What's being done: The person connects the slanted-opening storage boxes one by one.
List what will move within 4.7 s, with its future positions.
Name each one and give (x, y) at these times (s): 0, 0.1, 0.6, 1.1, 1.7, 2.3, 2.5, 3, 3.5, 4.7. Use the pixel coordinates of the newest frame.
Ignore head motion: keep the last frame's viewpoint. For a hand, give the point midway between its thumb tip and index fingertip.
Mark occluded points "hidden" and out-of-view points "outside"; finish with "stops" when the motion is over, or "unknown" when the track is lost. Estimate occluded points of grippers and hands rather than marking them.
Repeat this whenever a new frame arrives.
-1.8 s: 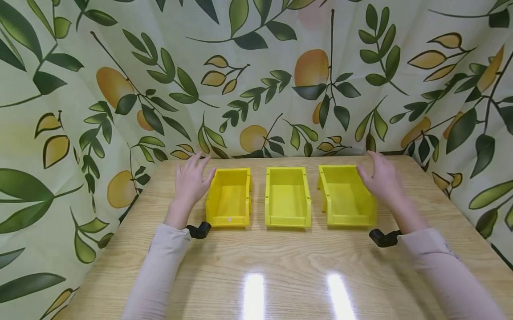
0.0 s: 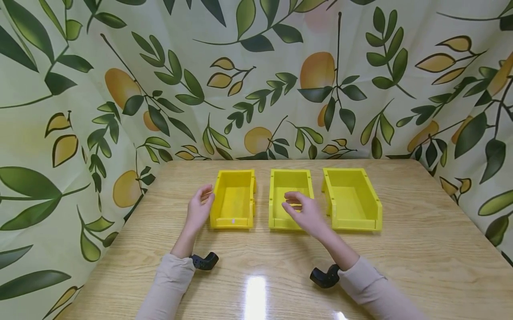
orange-yellow storage box with white sticker: (234, 198) (234, 198) (234, 198) (234, 198) (235, 199) (238, 198) (239, 198) (243, 197) stops
left hand: (213, 191) (214, 192) (215, 194) (216, 196) (217, 195) (221, 194) (223, 194) (226, 194) (228, 193) (230, 193)
right hand: (286, 201) (283, 204) (274, 216) (271, 207) (274, 207) (288, 206) (288, 205) (288, 203) (286, 202) (283, 200)

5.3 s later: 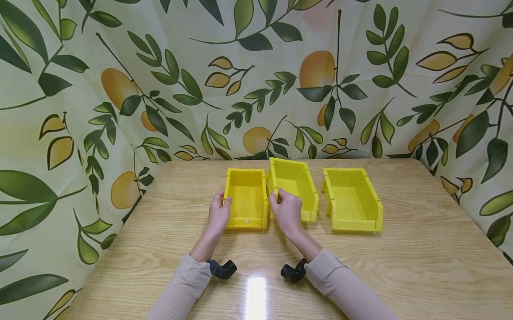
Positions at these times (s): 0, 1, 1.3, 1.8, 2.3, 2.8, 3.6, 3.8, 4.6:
right hand: (276, 200) (264, 192) (262, 187) (258, 185) (259, 184) (259, 186) (258, 190) (258, 190) unknown

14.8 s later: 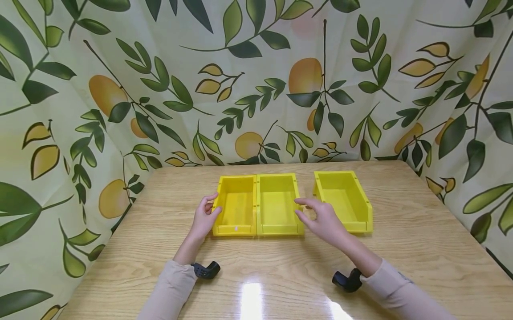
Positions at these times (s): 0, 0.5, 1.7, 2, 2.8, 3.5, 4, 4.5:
lemon-yellow storage box: (343, 202) (343, 202) (343, 202) (343, 202) (344, 199) (342, 198) (335, 195) (330, 194)
right hand: (298, 209) (317, 200) (325, 201) (327, 203) (333, 196) (335, 194) (331, 192) (327, 191)

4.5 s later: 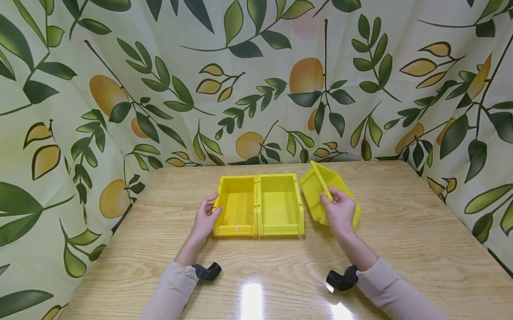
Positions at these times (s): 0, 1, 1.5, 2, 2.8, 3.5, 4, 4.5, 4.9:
right hand: (328, 191) (322, 190) (319, 189) (318, 190) (314, 190) (308, 191) (307, 189) (303, 187) (297, 188)

